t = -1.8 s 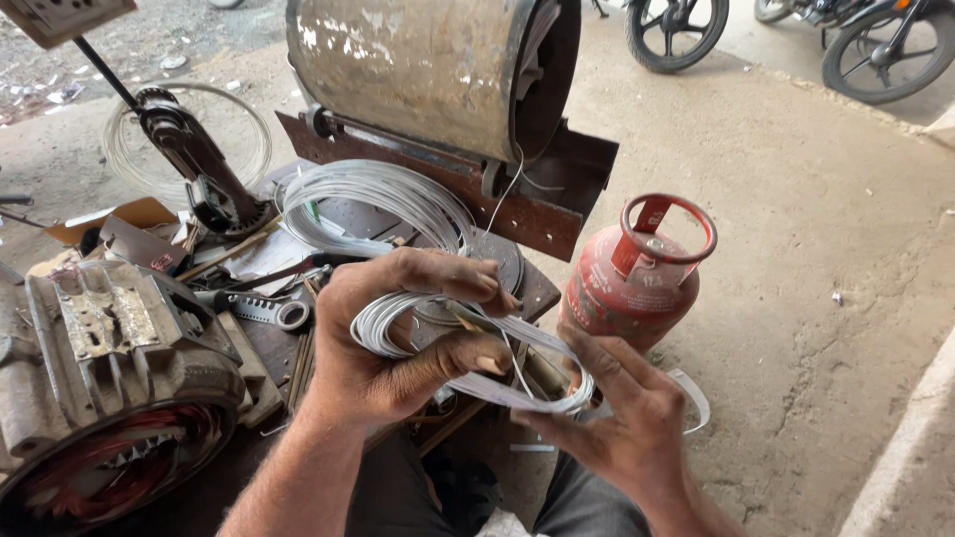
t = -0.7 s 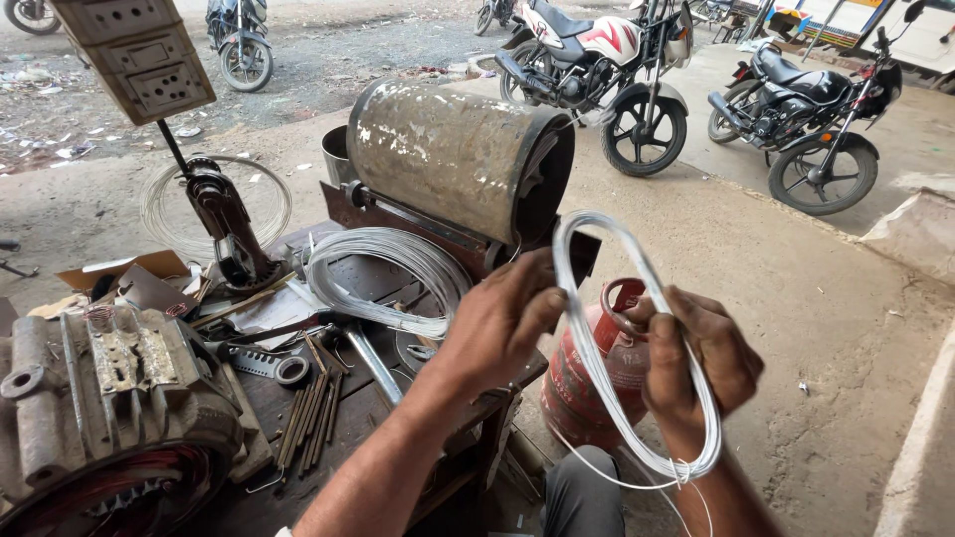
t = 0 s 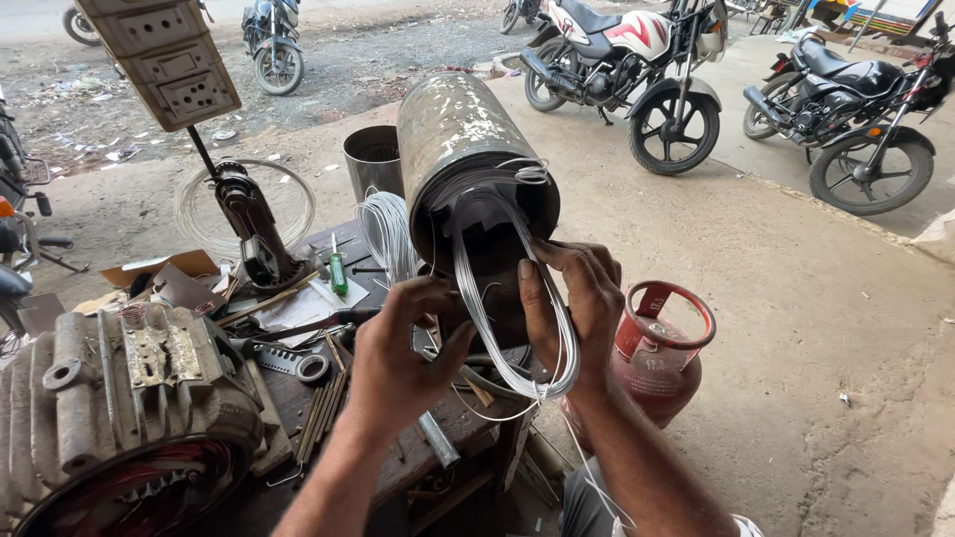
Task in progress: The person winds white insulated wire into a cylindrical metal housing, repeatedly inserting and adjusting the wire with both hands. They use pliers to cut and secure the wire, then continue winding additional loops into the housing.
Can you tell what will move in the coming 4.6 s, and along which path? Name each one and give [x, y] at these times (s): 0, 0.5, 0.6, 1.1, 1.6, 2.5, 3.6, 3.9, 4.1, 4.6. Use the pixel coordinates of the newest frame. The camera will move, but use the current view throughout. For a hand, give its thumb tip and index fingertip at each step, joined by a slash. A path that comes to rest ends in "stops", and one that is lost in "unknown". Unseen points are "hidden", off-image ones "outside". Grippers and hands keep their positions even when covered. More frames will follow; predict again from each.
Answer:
small white wire coil: [515, 298] [496, 307] [482, 297] [482, 298] [483, 296] [475, 304] [477, 302] [480, 301] stops
large white wire coil: [389, 239] [379, 219] stops
left hand: [464, 323]/[444, 282] [453, 273]/[437, 225] [443, 271]/[424, 226] [433, 264]/[427, 217] [434, 279]/[441, 255] [457, 292]/[433, 247] [445, 290]/[444, 235] [447, 281]/[443, 237] [447, 299]/[442, 245] [445, 266]/[448, 240]
right hand: [525, 263]/[535, 251] [510, 269]/[527, 249] [492, 275]/[518, 247] [480, 281]/[523, 254] [481, 270]/[517, 237] [486, 274]/[478, 246] [480, 290]/[509, 240] [497, 294]/[502, 254] [499, 296]/[500, 249] [522, 267]/[510, 243]

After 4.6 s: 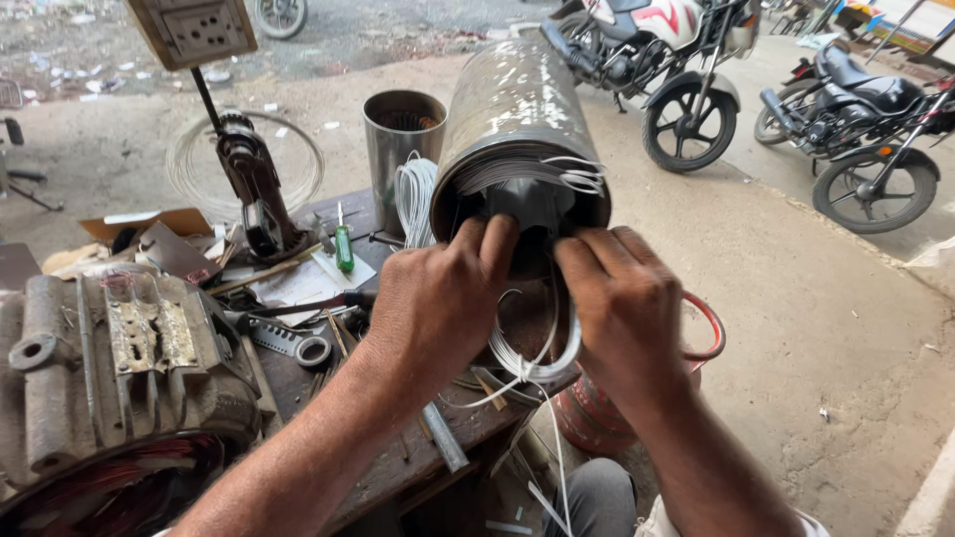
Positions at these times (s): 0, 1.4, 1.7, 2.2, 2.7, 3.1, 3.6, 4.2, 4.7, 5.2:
small white wire coil: [533, 306] [527, 275] [525, 256] [521, 260] [517, 244] [512, 220] stops
rusty metal swivel stand: [525, 313] [525, 313] [525, 313] [525, 313] [525, 313] [525, 313] [525, 313] [502, 313] [522, 259] [509, 243]
large white wire coil: [416, 201] [416, 201] [416, 201] [416, 201] [416, 201] [416, 201] [416, 201] [416, 201] [436, 284] [495, 304]
left hand: [486, 264]/[494, 234] [459, 296]/[484, 270] [475, 271]/[481, 244] [485, 290]/[506, 254] [493, 265]/[490, 196] [490, 230]/[497, 121] [483, 306]/[427, 215] [429, 282]/[440, 250] [344, 230]/[326, 184] [395, 278]/[329, 222]
right hand: [575, 275]/[567, 247] [561, 306]/[552, 282] [561, 267]/[554, 244] [557, 281]/[541, 258] [545, 269]/[543, 250] [540, 249]/[544, 238] [572, 298]/[599, 263] [527, 358]/[624, 286] [677, 271]/[754, 254] [725, 354]/[747, 342]

